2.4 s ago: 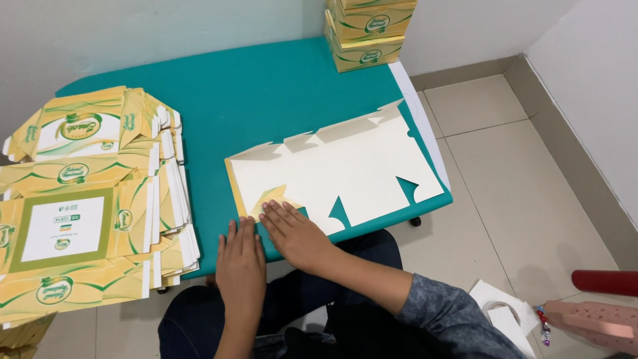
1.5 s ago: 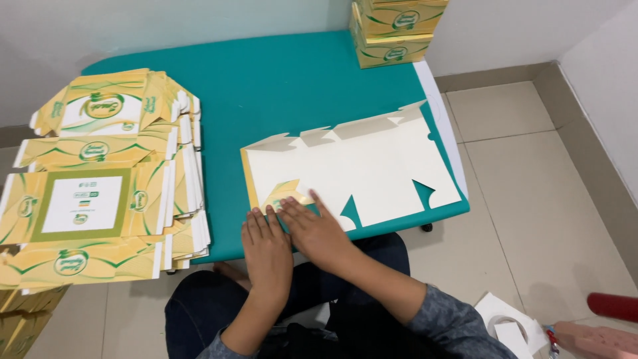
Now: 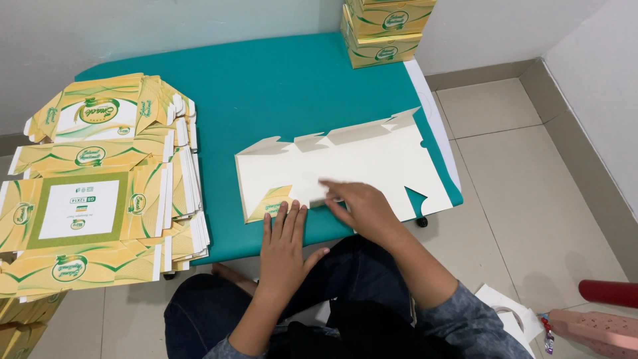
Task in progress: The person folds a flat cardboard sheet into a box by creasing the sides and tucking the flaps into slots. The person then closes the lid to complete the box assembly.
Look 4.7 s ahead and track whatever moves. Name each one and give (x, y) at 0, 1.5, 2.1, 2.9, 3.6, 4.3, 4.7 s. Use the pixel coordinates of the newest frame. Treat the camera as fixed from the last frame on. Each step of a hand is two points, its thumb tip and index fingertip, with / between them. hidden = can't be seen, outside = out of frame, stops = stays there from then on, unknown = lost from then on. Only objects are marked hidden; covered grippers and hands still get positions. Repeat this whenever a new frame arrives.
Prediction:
left hand: (331, 249)/(306, 207) (349, 246)/(317, 204) (348, 244)/(335, 200) (359, 239)/(343, 198) (358, 238)/(342, 198) (361, 240)/(341, 199) (391, 224)/(396, 188)
right hand: (327, 204)/(320, 182) (349, 205)/(334, 189) (370, 219)/(369, 192) (351, 203)/(347, 184) (385, 209)/(387, 191) (389, 212)/(387, 196) (390, 226)/(389, 198)

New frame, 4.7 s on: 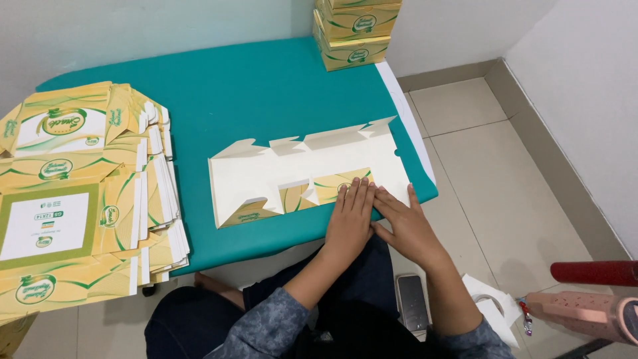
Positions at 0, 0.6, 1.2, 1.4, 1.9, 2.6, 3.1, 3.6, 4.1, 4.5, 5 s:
yellow cardboard snack box: (315, 170) (316, 170) (316, 169) (316, 167) (297, 154) (287, 146) (285, 146) (281, 147) (284, 147) (283, 147) (305, 129)
left hand: (373, 221)/(375, 185) (383, 227)/(386, 187) (395, 227)/(375, 189) (391, 222)/(375, 195) (323, 183)/(328, 171) (324, 168)/(321, 161) (320, 169)/(316, 164) (316, 163)/(315, 160) (274, 180)/(275, 167) (272, 183)/(273, 176) (305, 165)/(306, 160)
right hand: (371, 223)/(368, 196) (396, 179)/(412, 155) (401, 181)/(407, 161) (401, 183)/(406, 161) (361, 172)/(359, 168) (345, 160)/(339, 148) (337, 158)/(331, 150) (327, 160)/(322, 152) (328, 161)/(327, 142) (329, 161)/(326, 144) (328, 165)/(325, 154)

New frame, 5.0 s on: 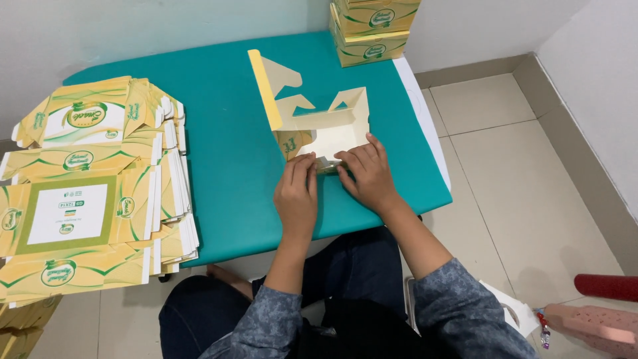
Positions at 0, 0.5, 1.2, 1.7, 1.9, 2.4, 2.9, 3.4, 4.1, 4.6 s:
yellow cardboard snack box: (315, 128) (316, 127) (323, 118) (324, 140) (310, 139) (282, 140) (285, 137) (284, 103) (272, 120) (284, 122)
left hand: (313, 164)/(315, 160) (311, 165)/(313, 160) (326, 167)/(329, 163) (295, 170)/(293, 172) (286, 164)/(283, 163) (262, 156)/(223, 133) (309, 184)/(293, 154) (286, 168)/(288, 160) (291, 164)/(290, 162) (291, 164)/(282, 166)
right hand: (338, 164)/(335, 153) (336, 165)/(334, 154) (334, 165)/(335, 158) (366, 156)/(371, 130) (368, 158)/(367, 142) (330, 187)/(323, 178) (326, 180)/(322, 174) (328, 155)/(320, 129) (304, 147)/(315, 144) (309, 145)/(317, 146)

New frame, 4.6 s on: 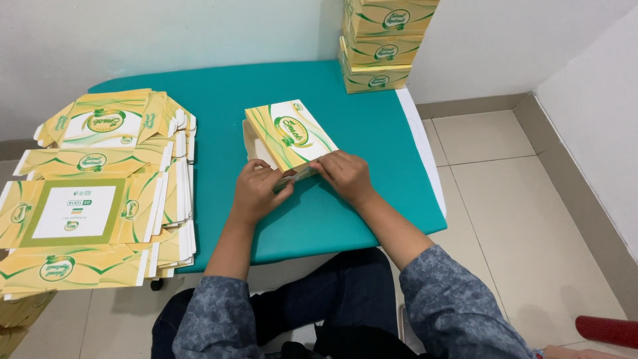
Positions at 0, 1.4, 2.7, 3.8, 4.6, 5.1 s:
yellow cardboard snack box: (289, 140) (286, 143) (296, 133) (300, 125) (297, 122) (297, 121)
left hand: (292, 180)/(284, 181) (287, 179)/(280, 167) (299, 171)/(289, 166) (301, 167)/(303, 155) (302, 162)/(302, 151) (298, 161)/(297, 153)
right hand: (311, 163)/(319, 164) (321, 168)/(315, 160) (322, 166)/(318, 156) (318, 163)/(318, 154) stops

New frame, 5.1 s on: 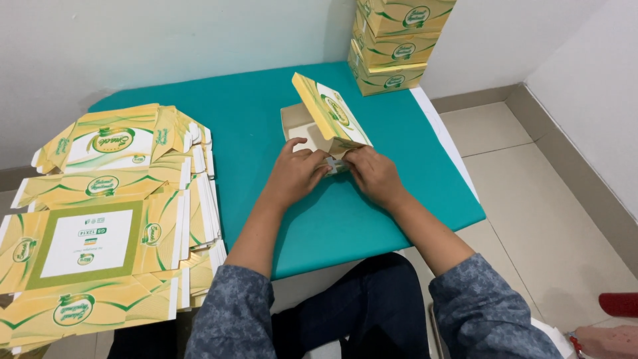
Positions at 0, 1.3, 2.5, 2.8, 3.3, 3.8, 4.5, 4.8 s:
yellow cardboard snack box: (323, 126) (335, 118) (334, 118) (333, 117) (321, 144) (331, 142) (328, 148) (330, 149)
left hand: (325, 168)/(324, 160) (319, 161)/(317, 156) (332, 159)/(335, 159) (340, 164)/(337, 159) (277, 126)/(262, 103) (300, 134)/(285, 109) (290, 137)/(282, 113) (290, 141)/(283, 115)
right hand: (345, 163)/(344, 157) (351, 165)/(347, 162) (353, 165)/(348, 159) (351, 162)/(341, 152) (368, 131)/(362, 146) (366, 121)/(369, 103) (372, 126)/(367, 106) (372, 130)/(368, 109)

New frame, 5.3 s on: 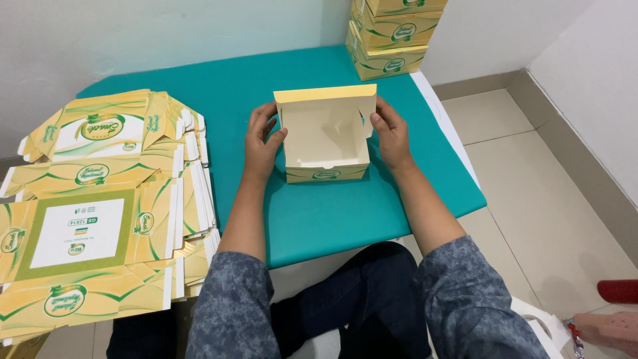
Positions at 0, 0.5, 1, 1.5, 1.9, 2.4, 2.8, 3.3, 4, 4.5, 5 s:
yellow cardboard snack box: (326, 136) (326, 136) (326, 136) (325, 135) (321, 135) (318, 125) (319, 124) (323, 124) (327, 124) stops
left hand: (285, 129)/(278, 102) (284, 129)/(278, 102) (286, 128)/(279, 102) (286, 128)/(279, 101) (281, 132)/(274, 96) (278, 125)/(273, 96) (283, 127)/(275, 97) (284, 124)/(279, 100) (291, 127)/(285, 103) (287, 123)/(285, 97) (298, 137)/(293, 105)
right hand: (372, 112)/(367, 92) (376, 111)/(367, 92) (374, 112)/(368, 92) (368, 113)/(365, 92) (357, 120)/(360, 94) (356, 116)/(360, 93) (357, 117)/(365, 88) (353, 117)/(355, 108) (353, 115)/(353, 112) (368, 111)/(376, 111) (359, 124)/(359, 98)

